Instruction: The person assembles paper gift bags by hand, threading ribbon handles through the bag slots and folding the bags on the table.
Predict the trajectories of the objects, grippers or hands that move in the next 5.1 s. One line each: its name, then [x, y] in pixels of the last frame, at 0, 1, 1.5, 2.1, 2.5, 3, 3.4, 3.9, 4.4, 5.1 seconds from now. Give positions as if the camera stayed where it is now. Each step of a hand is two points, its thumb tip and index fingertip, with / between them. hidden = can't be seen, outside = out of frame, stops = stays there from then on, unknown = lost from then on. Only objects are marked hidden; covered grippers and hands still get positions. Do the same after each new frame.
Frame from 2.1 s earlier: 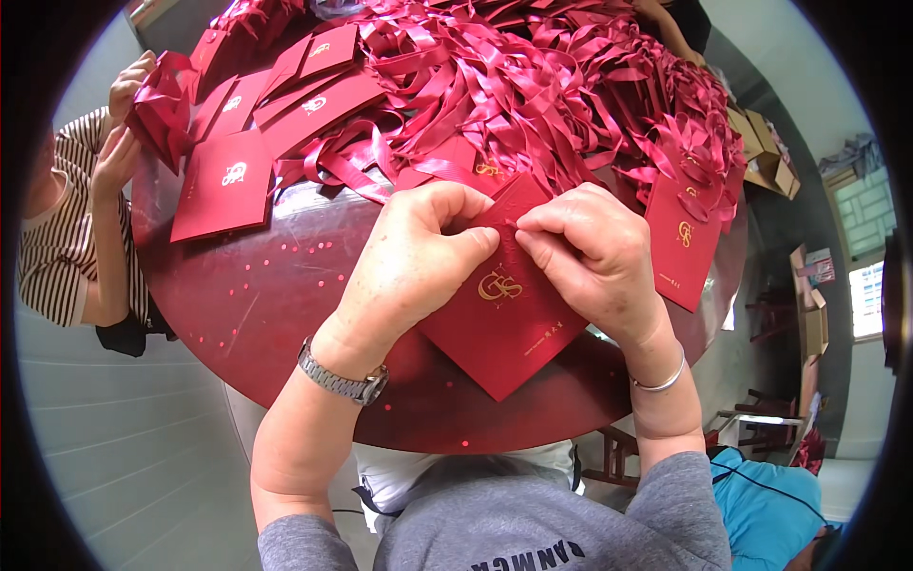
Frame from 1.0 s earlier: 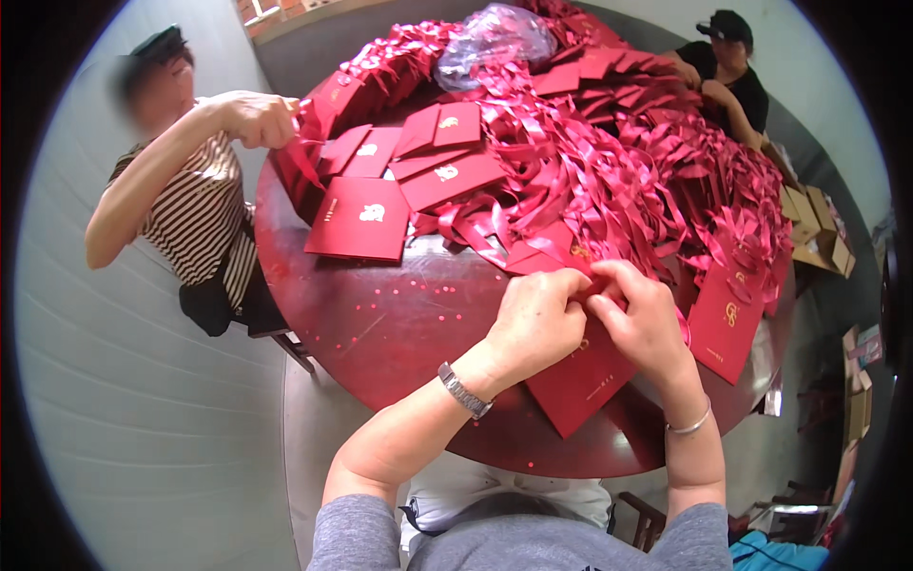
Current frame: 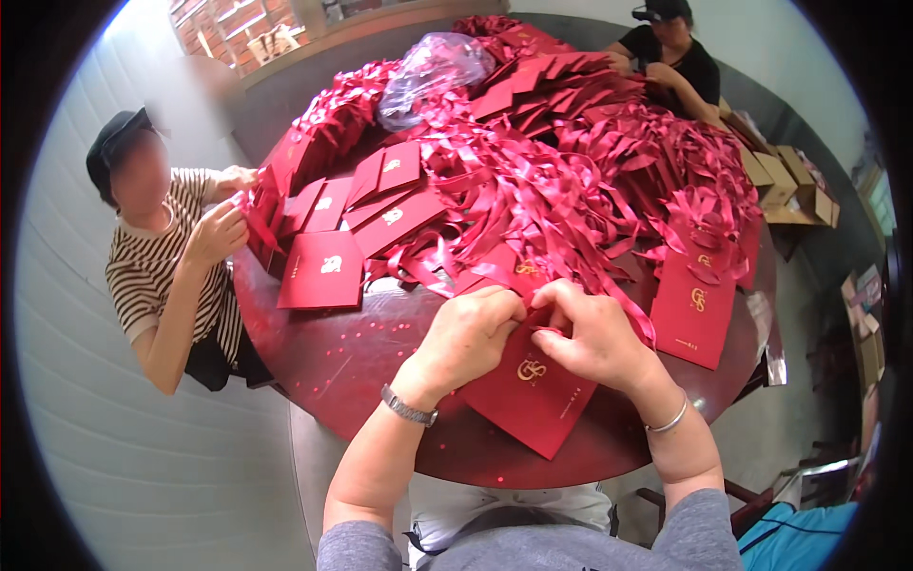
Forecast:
red paper gift bag with gold logo: [531, 383] [499, 375] [514, 382] [505, 377] [505, 377] [528, 373] [527, 378] [512, 385] [512, 385] [507, 371]
pink satin ribbon: [534, 308] [489, 293] [518, 296] [518, 307] [592, 314] [567, 276] [537, 307] [544, 310] [542, 310] [524, 332]
left hand: [508, 319]/[513, 312] [456, 284]/[459, 264] [513, 329]/[523, 309] [499, 326]/[503, 302] [498, 326]/[500, 302] [524, 324]/[520, 288] [526, 319]/[525, 312] [534, 304]/[535, 295] [502, 290]/[499, 274] [474, 347]/[466, 320]
right hand: [542, 334]/[543, 304] [529, 327]/[530, 298] [535, 325]/[533, 289] [553, 333]/[535, 303] [631, 323]/[603, 302] [583, 294]/[578, 283] [542, 329]/[539, 303] [545, 322]/[536, 295] [558, 303]/[556, 301] [530, 352]/[533, 349]

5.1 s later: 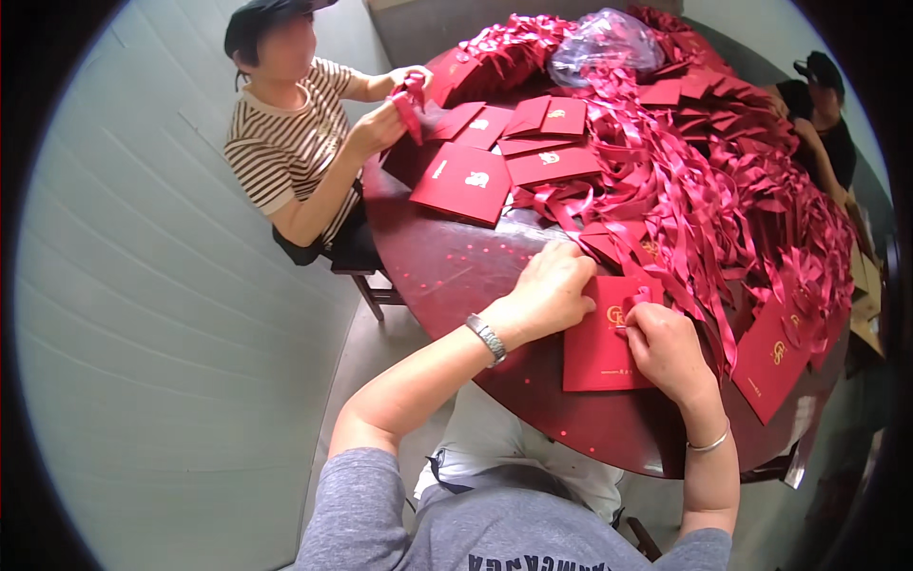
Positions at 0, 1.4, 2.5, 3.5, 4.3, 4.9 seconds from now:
red paper gift bag with gold logo: [609, 335] [646, 356] [665, 353] [650, 339] [647, 355] [646, 366]
pink satin ribbon: [636, 307] [661, 282] [716, 302] [751, 304] [640, 282] [644, 288]
left hand: [587, 302]/[589, 276] [625, 309]/[628, 300] [650, 316]/[643, 313] [627, 297]/[628, 295] [638, 311]/[646, 298] [632, 316]/[643, 304]
right hand: [633, 328]/[637, 326] [666, 284]/[674, 280] [739, 255]/[734, 246] [807, 265]/[810, 252] [649, 286]/[652, 282] [655, 291]/[657, 282]

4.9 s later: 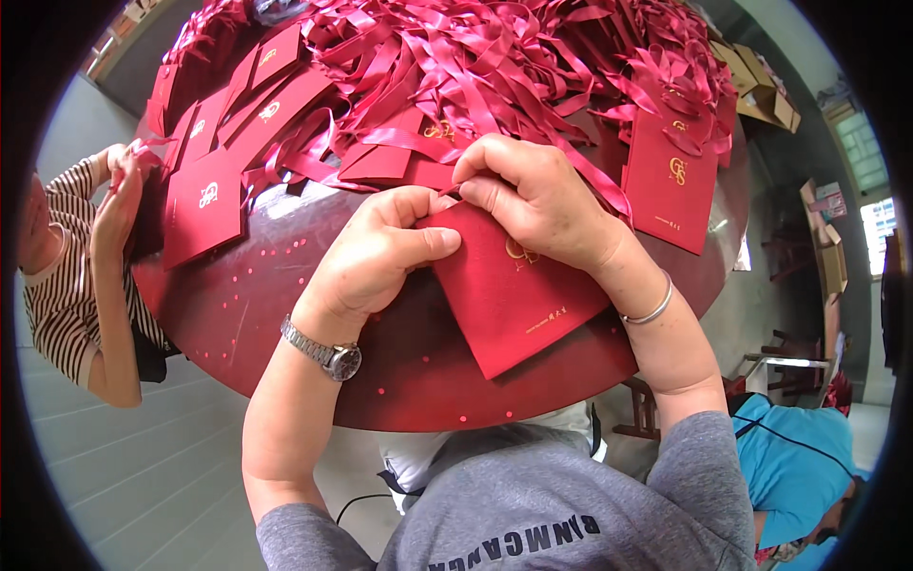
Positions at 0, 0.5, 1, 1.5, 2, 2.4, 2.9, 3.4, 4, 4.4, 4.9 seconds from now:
red paper gift bag with gold logo: [514, 285] [514, 286] [503, 266] [485, 272] [487, 266] [499, 217] [492, 229] [481, 238] [490, 267] [497, 274] [489, 276]
pink satin ribbon: [451, 193] [452, 192] [482, 193] [457, 211] [445, 202] [459, 196] [460, 182] [454, 178] [464, 202] [469, 223] [449, 226]
left hand: [456, 238]/[464, 210] [456, 240]/[471, 210] [449, 231]/[459, 209] [441, 227]/[441, 202] [449, 208]/[446, 190] [450, 208]/[446, 180] [443, 207]/[442, 171] [438, 208]/[449, 162] [451, 196]/[461, 204] [455, 234]/[457, 225] [425, 232]/[427, 227]
right hand: [469, 187]/[466, 175] [467, 189]/[464, 176] [503, 187]/[501, 182] [481, 213]/[486, 210] [461, 208]/[480, 215] [467, 184]/[477, 185] [469, 183]/[478, 184] [461, 185]/[455, 160] [471, 218]/[471, 196] [469, 242]/[469, 218] [457, 265]/[474, 231]

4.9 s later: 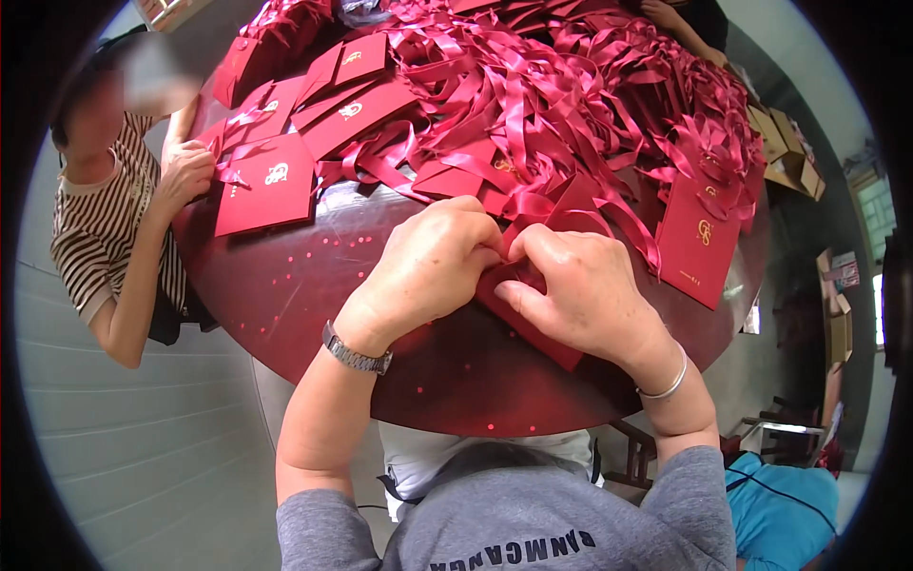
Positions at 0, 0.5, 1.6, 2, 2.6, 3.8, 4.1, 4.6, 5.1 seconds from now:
red paper gift bag with gold logo: [535, 300] [534, 305] [496, 286] [520, 282] [520, 336] [558, 385] [562, 393] [555, 367] [549, 362]
pink satin ribbon: [506, 250] [498, 252] [473, 244] [519, 274] [558, 308] [586, 310] [586, 311] [577, 274] [554, 254]
left hand: [483, 252]/[486, 248] [485, 260]/[485, 254] [399, 192]/[399, 186] [429, 197]/[443, 171] [513, 271]/[519, 261] [549, 338]/[563, 331] [545, 337]/[562, 331] [533, 320]/[543, 303] [532, 301]/[533, 293]
right hand: [509, 285]/[528, 258] [513, 291]/[523, 260] [517, 276]/[482, 216] [568, 213]/[556, 180] [544, 247]/[541, 248] [500, 263]/[509, 280] [504, 223]/[523, 222] [566, 211]/[591, 265] [531, 228]/[536, 239]

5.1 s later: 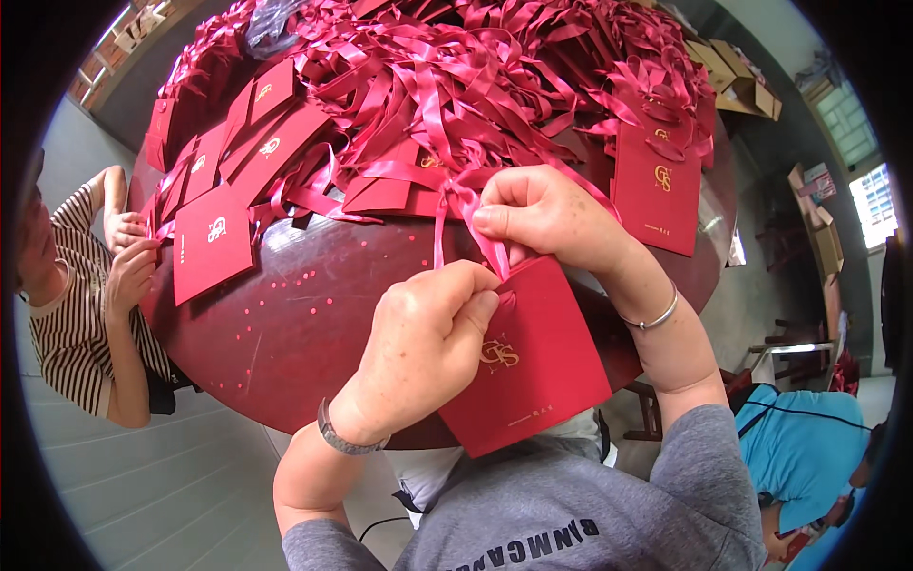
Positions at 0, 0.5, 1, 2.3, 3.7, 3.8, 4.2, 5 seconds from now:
red paper gift bag with gold logo: [519, 360] [506, 344] [488, 166] [483, 274] [438, 312] [437, 312] [448, 316] [467, 323]
pink satin ribbon: [492, 250] [469, 235] hidden [471, 183] [494, 230] stops
pink satin ribbon: hidden hidden hidden hidden [491, 153] [449, 181] [450, 152] [442, 218]
left hand: [488, 300]/[487, 292] [475, 282]/[465, 270] [359, 188]/[341, 174] [432, 237]/[420, 217] [395, 246]/[391, 222] [397, 247]/[395, 223] [413, 248]/[412, 228] [421, 240]/[425, 216]
right hand: [472, 223]/[481, 232] [478, 186]/[473, 203] [556, 176]/[546, 127] [531, 179]/[527, 156] [514, 165]/[506, 142] [465, 196]/[452, 177] [469, 181]/[469, 170] [474, 229]/[453, 215]

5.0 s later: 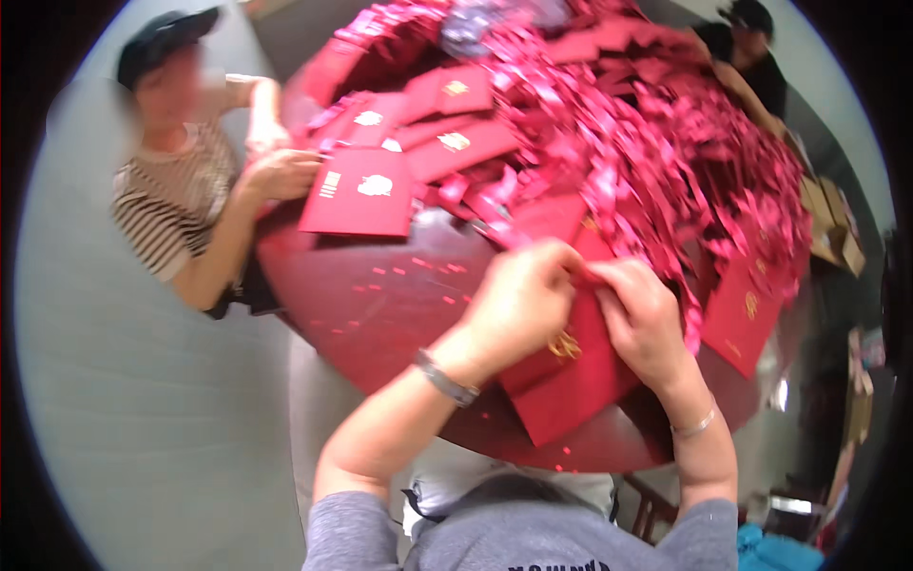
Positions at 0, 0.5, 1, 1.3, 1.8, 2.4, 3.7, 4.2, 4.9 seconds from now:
red paper gift bag with gold logo: [571, 364] [576, 368] [590, 373] [591, 360] [588, 350] [584, 348] [583, 381] [575, 347] [581, 359]
pink satin ribbon: [588, 271] [612, 285] [622, 290] [618, 278] [602, 287] [595, 290] [585, 288] [590, 278] [587, 280]
left hand: [561, 281]/[572, 264] [591, 295]/[601, 277] [607, 308]/[601, 291] [602, 297]/[599, 289] [574, 299]/[576, 291] [567, 304]/[574, 294] [584, 299]/[584, 291] [566, 279]/[565, 269] [574, 284]/[582, 272]
right hand: [608, 291]/[598, 273] [622, 290]/[620, 285] [633, 295]/[628, 288] [629, 279]/[624, 269] [612, 288]/[613, 280] [610, 292]/[601, 287] [594, 302]/[586, 280] [597, 298]/[597, 271] [591, 288]/[593, 283]

